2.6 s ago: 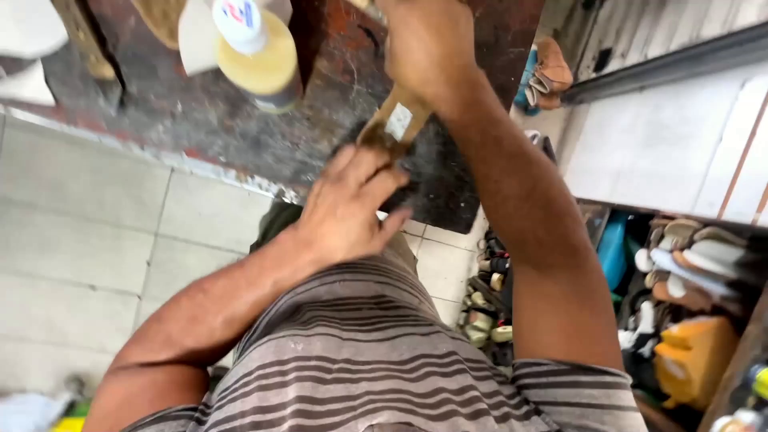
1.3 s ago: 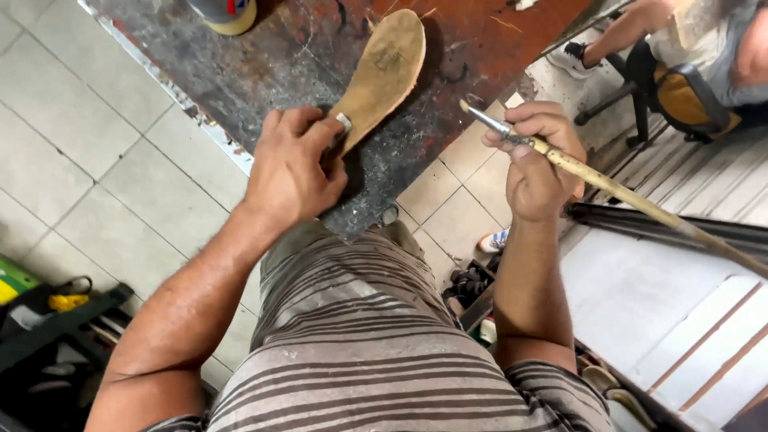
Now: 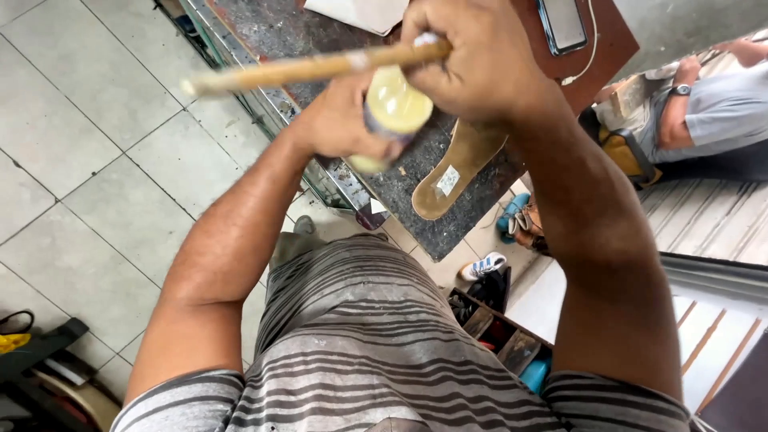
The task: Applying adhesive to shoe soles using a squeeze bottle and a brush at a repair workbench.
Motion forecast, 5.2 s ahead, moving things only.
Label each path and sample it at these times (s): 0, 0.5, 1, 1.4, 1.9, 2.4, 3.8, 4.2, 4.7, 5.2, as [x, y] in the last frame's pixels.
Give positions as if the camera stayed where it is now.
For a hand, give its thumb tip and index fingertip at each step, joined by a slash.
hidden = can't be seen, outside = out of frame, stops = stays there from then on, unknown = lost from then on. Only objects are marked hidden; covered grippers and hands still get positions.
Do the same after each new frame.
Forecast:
tan shoe insole with white label: [463, 160] [463, 160] [463, 160] [463, 160] [463, 160] [463, 160] [463, 160] [463, 160] [463, 160] [485, 138]
long wooden-handled brush: [348, 64] [444, 44] [554, 21] [372, 63] [370, 73] hidden hidden outside [580, 43] [669, 143]
bottle of yellow glue: [390, 114] [407, 81] [413, 49] [414, 50] [414, 50] [410, 51] [420, 41] [421, 41] [418, 48] [439, 73]
white bottle cap with blue liner: [426, 42] [453, 48] [471, 52] stops
small translucent bottle stopper: hidden [428, 36] [434, 11] [454, 8] [475, 4] [494, 1] hidden hidden hidden hidden
left hand: [401, 141]/[413, 87] [417, 127]/[425, 63] [435, 81]/[405, 16] [432, 86]/[406, 22] [432, 87]/[411, 22] [434, 87]/[409, 23] [429, 89]/[403, 13] [426, 90]/[402, 15] [425, 99]/[400, 17] [498, 174]/[482, 130]
right hand: [413, 54]/[420, 49] [499, 54]/[493, 45] outside/[522, 0] [461, 27]/[458, 27] [478, 47]/[453, 53] [495, 1]/outside unknown

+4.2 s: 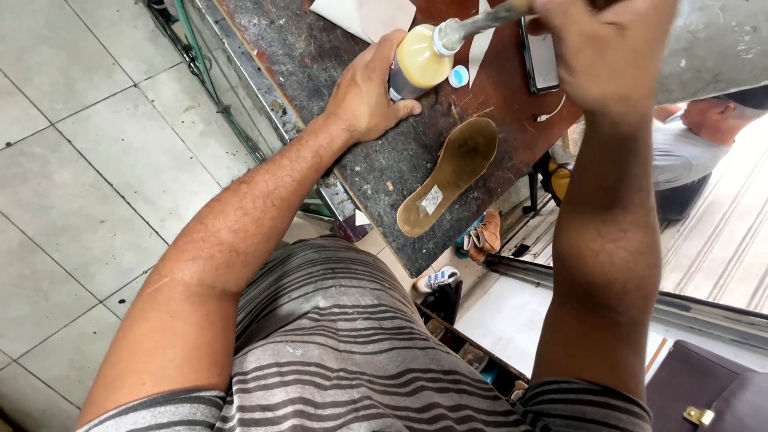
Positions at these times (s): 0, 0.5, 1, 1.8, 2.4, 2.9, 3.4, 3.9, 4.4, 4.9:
tan shoe insole with white label: [448, 176] [448, 176] [466, 161] [476, 198] [483, 199] [482, 187] [481, 161] [519, 215] [527, 203] [500, 165]
long wooden-handled brush: [522, 7] [565, 91] [625, 188] [662, 220] [673, 232] [651, 242] [621, 313] [731, 213] [744, 214] [649, 264]
bottle of yellow glue: [420, 62] [418, 69] [423, 91] stops
left hand: [419, 109]/[406, 35] [417, 118]/[404, 36] [478, 197]/[466, 155] [512, 191]/[507, 169] [520, 196]/[516, 173] [520, 172]/[511, 152] [510, 128]/[494, 128] [554, 209]/[552, 185] [543, 206]/[554, 187] [534, 130]/[525, 130]
right hand: outside/[548, 9] [588, 65]/[568, 74] [606, 178]/[605, 173] [606, 203]/[634, 199] [598, 217]/[625, 220] [583, 228]/[596, 230] [535, 266]/[550, 268] [686, 199]/[717, 200] [686, 210]/[719, 204] [584, 261]/[607, 255]

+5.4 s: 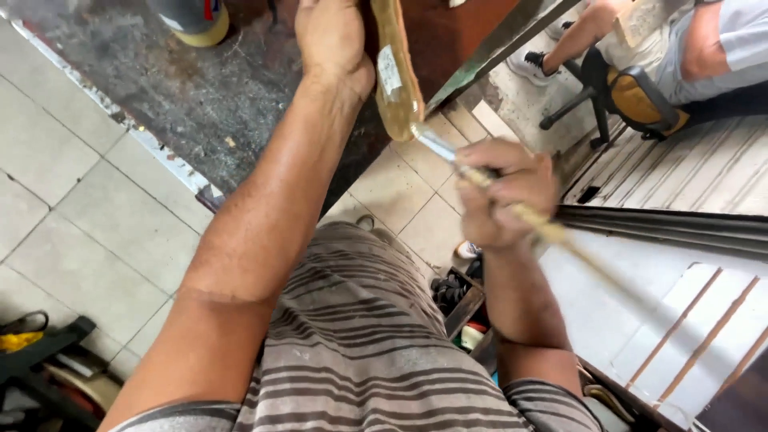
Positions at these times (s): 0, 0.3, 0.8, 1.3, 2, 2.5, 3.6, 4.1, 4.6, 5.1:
tan shoe insole with white label: [391, 48] [395, 45] [425, 95] [414, 133] [388, 118] [270, 120] [59, 180] [57, 170] [59, 162] [89, 125]
long wooden-handled brush: [564, 244] [573, 256] [644, 167] [671, 51] [591, 101] [437, 90] outside outside outside outside
left hand: outside outside [422, 47]/[404, 36] [429, 108]/[413, 78] [381, 105]/[364, 78] [204, 72]/[179, 73] [56, 152]/[48, 141] [60, 138]/[57, 125] [65, 134]/[60, 121] [87, 135]/[74, 131]
right hand: [462, 188]/[497, 190] [476, 184]/[499, 198] [532, 134]/[574, 136] [574, 45]/[630, 29] [516, 100]/[568, 84] [353, 193]/[375, 181] outside outside outside outside

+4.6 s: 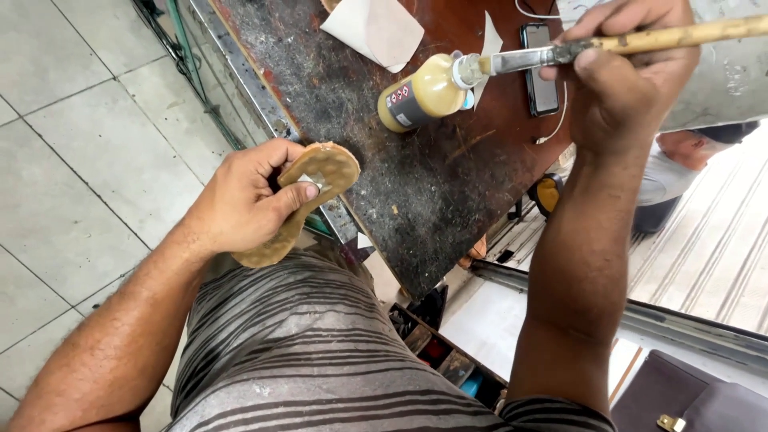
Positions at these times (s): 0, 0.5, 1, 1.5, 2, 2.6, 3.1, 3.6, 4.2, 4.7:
tan shoe insole with white label: [294, 210] [390, 205] [444, 255] [473, 271] [456, 268] [474, 275] [474, 249] [412, 245] [345, 304] [256, 232]
long wooden-handled brush: [630, 43] [595, 203] [625, 252] [646, 276] [639, 333] [677, 296] [660, 267] [596, 275] [505, 55] [633, 33]
left hand: [309, 188]/[308, 176] [380, 211]/[375, 207] [437, 253]/[433, 253] [470, 277]/[459, 272] [471, 235]/[462, 227] [490, 261]/[478, 248] [475, 249]/[467, 246] [411, 220]/[400, 200] [352, 320]/[345, 273] [270, 254]/[240, 211]
right hand: [575, 53]/[606, 33] [607, 193]/[581, 197] [556, 256]/[577, 247] [584, 273]/[599, 268] [597, 290]/[610, 298] [636, 278]/[639, 297] [598, 262]/[618, 259] [501, 279]/[510, 278] [524, 52]/[557, 72] [567, 44]/[584, 31]

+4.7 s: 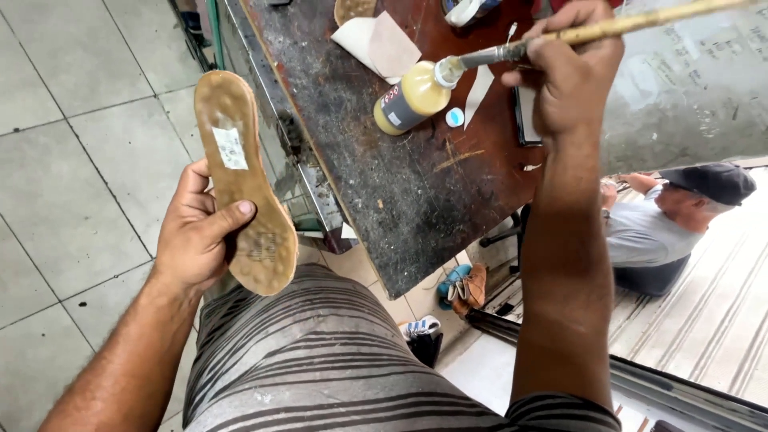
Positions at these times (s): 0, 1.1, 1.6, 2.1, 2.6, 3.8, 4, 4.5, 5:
tan shoe insole with white label: [244, 184] [527, 231] [544, 232] [564, 218] [586, 296] [553, 207] [562, 214] [575, 228] [575, 277]
long wooden-handled brush: [588, 32] [668, 288] [672, 319] [682, 373] [767, 334] [618, 388] [616, 381] [688, 367] [729, 323]
left hand: [252, 205]/[232, 163] [519, 245]/[524, 213] [551, 220]/[554, 198] [563, 217]/[560, 193] [576, 304]/[584, 275] [553, 199]/[536, 184] [552, 197]/[536, 185] [571, 228]/[567, 209] [562, 285]/[568, 260]
right hand: [534, 43]/[547, 30] [615, 257]/[640, 262] [614, 312]/[626, 310] [620, 336]/[634, 343] [715, 288]/[725, 300] [590, 320]/[597, 330] [593, 315]/[601, 329] [643, 333]/[660, 340] [685, 285]/[702, 296]

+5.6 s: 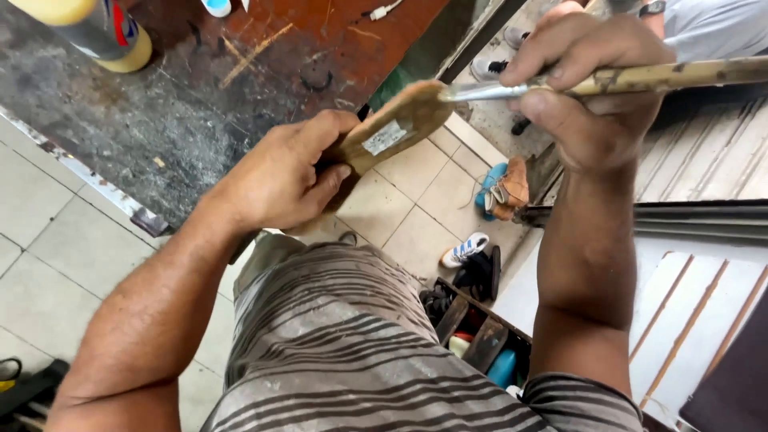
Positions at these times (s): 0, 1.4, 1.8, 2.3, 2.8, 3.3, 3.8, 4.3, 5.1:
tan shoe insole with white label: [366, 146] [236, 95] [230, 187] [228, 131] [253, 120] [261, 129] stops
long wooden-handled brush: [624, 79] [402, 224] [391, 258] [424, 280] [492, 280] outside outside outside outside
left hand: [339, 173]/[361, 136] [185, 79]/[151, 47] [183, 199]/[209, 165] [237, 161]/[250, 158] [245, 171]/[218, 113] [209, 198]/[149, 130] [123, 190]/[82, 151] [96, 190]/[65, 159] [112, 196]/[89, 163]
right hand: [521, 110]/[554, 95] [336, 184]/[358, 191] [346, 202]/[361, 209] [392, 254]/[375, 248] [445, 227]/[437, 222] outside outside outside outside

